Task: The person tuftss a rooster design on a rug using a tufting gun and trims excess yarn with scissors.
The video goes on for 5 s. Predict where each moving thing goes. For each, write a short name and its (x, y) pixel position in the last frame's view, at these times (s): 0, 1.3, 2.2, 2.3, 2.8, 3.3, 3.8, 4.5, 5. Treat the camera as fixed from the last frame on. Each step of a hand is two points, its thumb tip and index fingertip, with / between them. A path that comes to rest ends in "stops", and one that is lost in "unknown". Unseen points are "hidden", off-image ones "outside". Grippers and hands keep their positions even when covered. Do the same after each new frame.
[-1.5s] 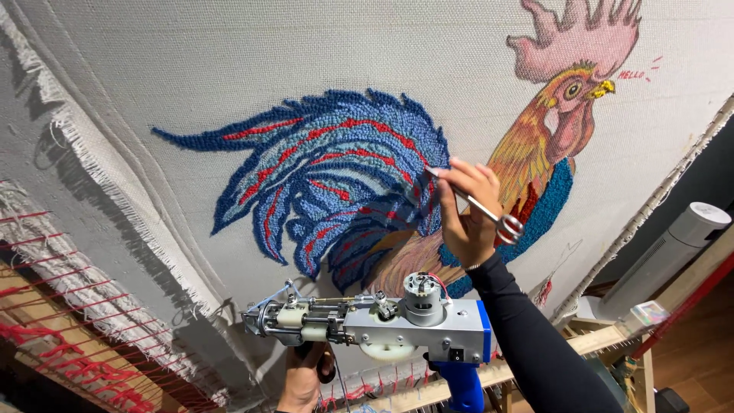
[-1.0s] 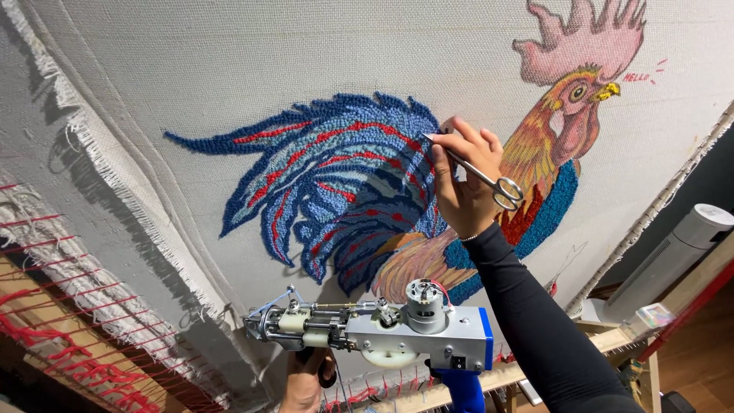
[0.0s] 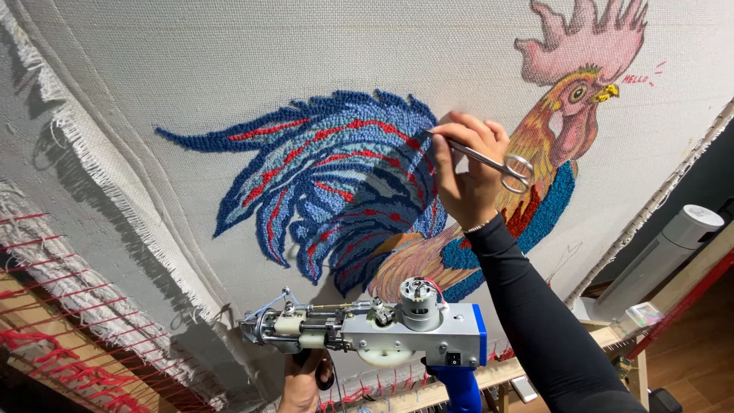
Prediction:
silver and blue tufting gun: (373, 334) (378, 335) (379, 337) (378, 336) (380, 335) (386, 337) (407, 327) (376, 261) (315, 279)
small metal scissors: (489, 162) (477, 160) (471, 159) (468, 159) (482, 161) (527, 171) (543, 265) (452, 221) (432, 205)
left hand: (319, 345)/(322, 349) (322, 346)/(327, 354) (323, 348)/(327, 355) (323, 346)/(325, 348) (326, 346)/(329, 349) (329, 347)/(334, 354) (341, 348)/(340, 353) (299, 280)/(290, 262) (245, 319)/(227, 292)
right hand: (434, 140)/(435, 132) (433, 137)/(432, 132) (429, 135)/(430, 131) (425, 135)/(428, 130) (434, 137)/(435, 133) (473, 151)/(464, 144) (522, 262)/(508, 267) (449, 237)/(445, 237) (426, 208)/(424, 209)

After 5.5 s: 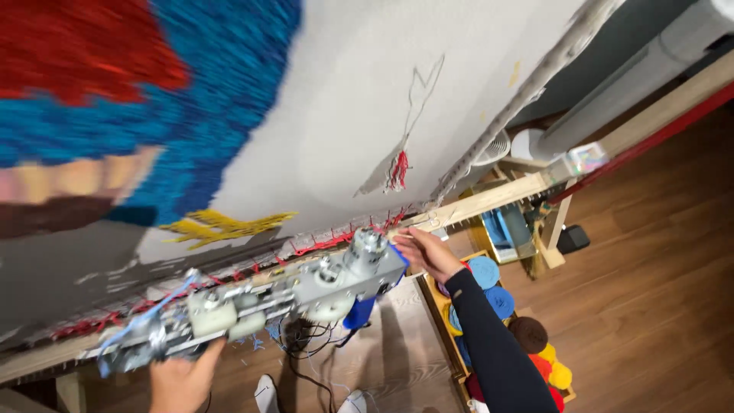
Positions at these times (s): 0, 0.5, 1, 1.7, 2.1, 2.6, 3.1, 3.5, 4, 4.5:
silver and blue tufting gun: (310, 293) (389, 287) (474, 333) (543, 372) (559, 372) (598, 379) outside outside outside (574, 373)
left hand: (221, 337)/(206, 313) (308, 303)/(305, 303) (385, 319)/(390, 316) (437, 345)/(436, 335) (456, 344)/(451, 323) (489, 339)/(479, 324) (487, 376)/(477, 358) (501, 383)/(485, 376) (502, 389)/(488, 387) (455, 340)/(452, 341)
right hand: (414, 229)/(399, 232) (442, 325)/(423, 318) (532, 402)/(496, 390) outside outside outside outside outside outside outside

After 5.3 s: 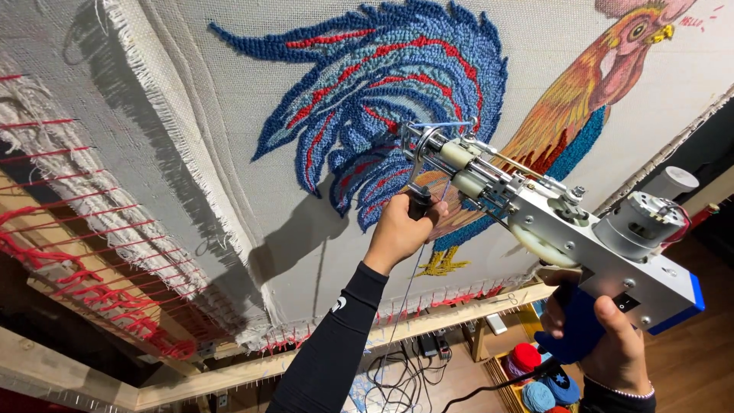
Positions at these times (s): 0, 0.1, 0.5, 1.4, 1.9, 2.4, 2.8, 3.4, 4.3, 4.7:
silver and blue tufting gun: (539, 221) (537, 221) (535, 217) (484, 210) (483, 199) (495, 204) (554, 224) (557, 223) (548, 216) (546, 209)
left hand: (443, 208)/(439, 212) (443, 206)/(439, 209) (442, 202)/(437, 205) (417, 182)/(409, 186) (421, 174)/(415, 177) (432, 179)/(427, 167) (467, 194)/(473, 200) (472, 199)/(469, 213) (465, 195)/(463, 206) (468, 190)/(462, 201)
right hand: (606, 300)/(557, 281) (604, 300)/(558, 282) (600, 300)/(562, 277) (488, 291)/(476, 290) (490, 282)/(485, 286) (499, 288)/(489, 277) (586, 318)/(558, 284) (589, 313)/(562, 286) (580, 305)/(554, 279) (579, 298)/(552, 274)

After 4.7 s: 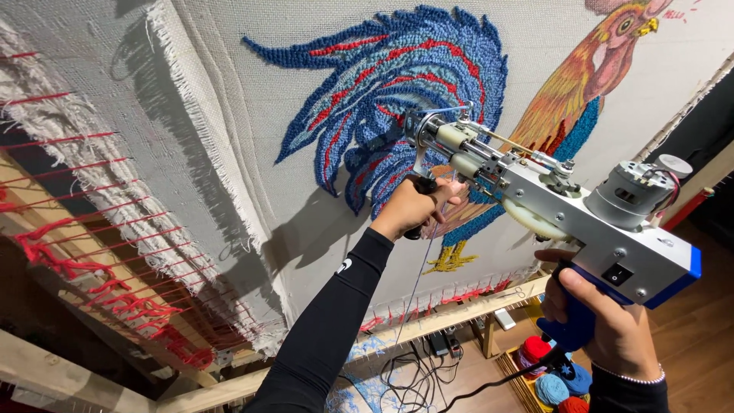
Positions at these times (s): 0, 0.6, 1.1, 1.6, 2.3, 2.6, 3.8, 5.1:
silver and blue tufting gun: (531, 196) (525, 196) (525, 192) (516, 192) (487, 174) (477, 175) (526, 192) (567, 203)
left hand: (458, 186)/(455, 197) (453, 184)/(453, 192) (453, 184)/(453, 190) (446, 179)/(446, 188) (434, 163)/(435, 173) (431, 161)/(432, 172) (456, 187)/(458, 185) (411, 127)/(416, 129)
right hand: (566, 273)/(542, 255) (558, 271)/(536, 254) (560, 271)/(538, 257) (546, 268)/(529, 253) (511, 251)/(513, 252) (507, 255)/(516, 243) (578, 278)/(580, 254) (599, 283)/(591, 255)

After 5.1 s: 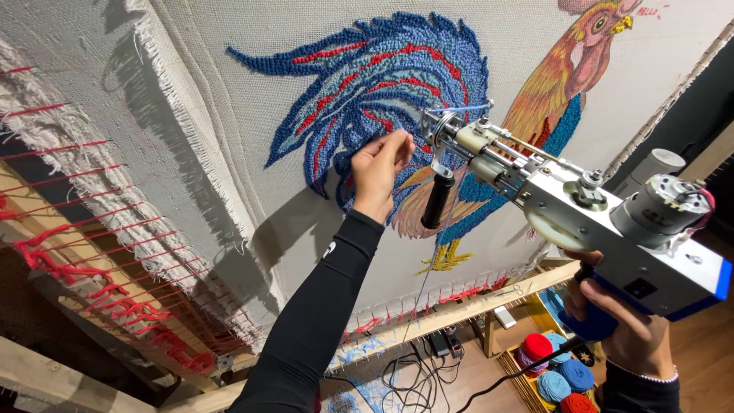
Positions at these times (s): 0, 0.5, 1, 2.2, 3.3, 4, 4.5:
silver and blue tufting gun: (555, 206) (537, 208) (535, 210) (477, 190) (442, 189) (447, 184) (444, 183)
left hand: (399, 135)/(404, 136) (435, 197)/(440, 181) (449, 206)/(441, 207) (426, 185)/(424, 185) (407, 176)/(405, 178) (409, 173)/(406, 173) (401, 173)/(398, 180)
right hand: (588, 286)/(580, 258) (573, 286)/(558, 258) (572, 287)/(555, 258) (508, 268)/(510, 242) (472, 261)/(478, 238) (481, 259)/(482, 236) (473, 262)/(483, 245)

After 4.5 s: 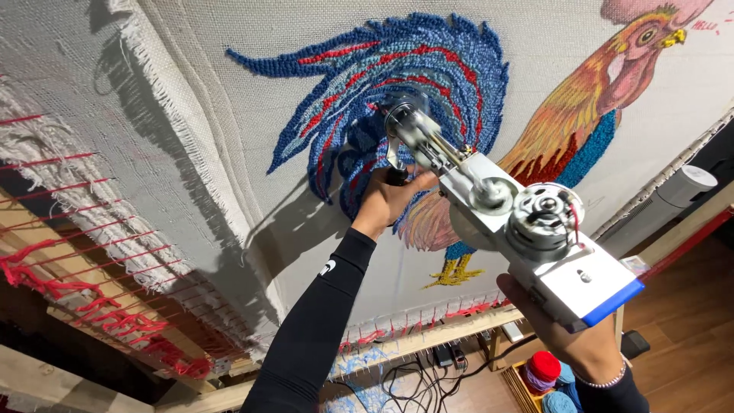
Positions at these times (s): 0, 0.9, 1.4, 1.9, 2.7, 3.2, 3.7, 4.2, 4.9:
silver and blue tufting gun: (478, 195) (480, 193) (580, 217) (604, 231) (613, 245) (593, 246) (581, 243) (576, 236) (568, 230)
left hand: (430, 178)/(425, 185) (426, 174)/(424, 171) (466, 204)/(474, 212) (494, 215)/(495, 211) (422, 140)/(420, 131) (464, 208)/(453, 186) (473, 229)/(474, 224) (470, 236)/(460, 238) (472, 230)/(460, 232)
right hand: (506, 287)/(520, 269) (509, 285)/(520, 261) (625, 318)/(626, 293) (644, 325)/(639, 302) (654, 345)/(643, 320) (638, 342)/(625, 313) (623, 338)/(612, 308) (623, 332)/(609, 299) (614, 327)/(593, 292)

